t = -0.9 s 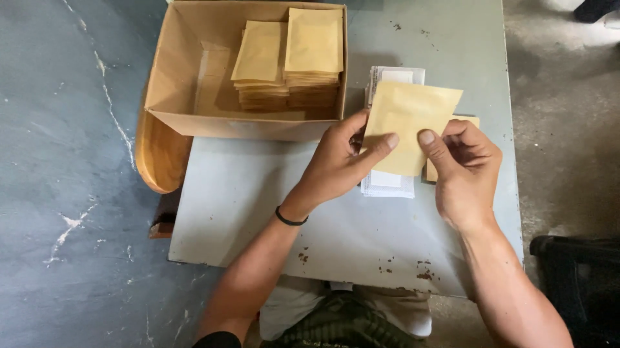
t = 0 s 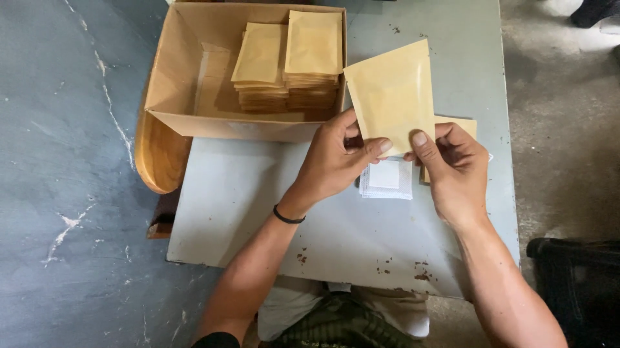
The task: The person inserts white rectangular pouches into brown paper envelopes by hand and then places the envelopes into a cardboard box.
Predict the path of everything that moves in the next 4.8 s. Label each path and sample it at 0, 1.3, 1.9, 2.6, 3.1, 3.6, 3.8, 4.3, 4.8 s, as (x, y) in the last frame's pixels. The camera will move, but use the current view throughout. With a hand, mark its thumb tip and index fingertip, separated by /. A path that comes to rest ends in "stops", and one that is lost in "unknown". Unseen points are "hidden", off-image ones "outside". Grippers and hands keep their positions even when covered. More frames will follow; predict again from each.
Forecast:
brown paper envelope: (392, 98) (403, 141) (402, 119) (395, 131) (400, 131) (392, 133) (368, 136) (233, 32) (250, 42)
left hand: (389, 143)/(382, 128) (374, 128)/(372, 141) (382, 145)/(377, 137) (385, 143)/(381, 136) (375, 142)/(364, 144) (362, 148)/(356, 141) (335, 144)/(317, 156) (216, 41)/(205, 45) (234, 46)/(225, 45)
right hand: (415, 135)/(413, 143) (408, 138)/(407, 148) (385, 143)/(392, 145) (405, 150)/(410, 159) (388, 148)/(393, 143) (389, 162)/(398, 154) (379, 161)/(386, 175) (350, 114)/(350, 119) (380, 98)/(378, 106)

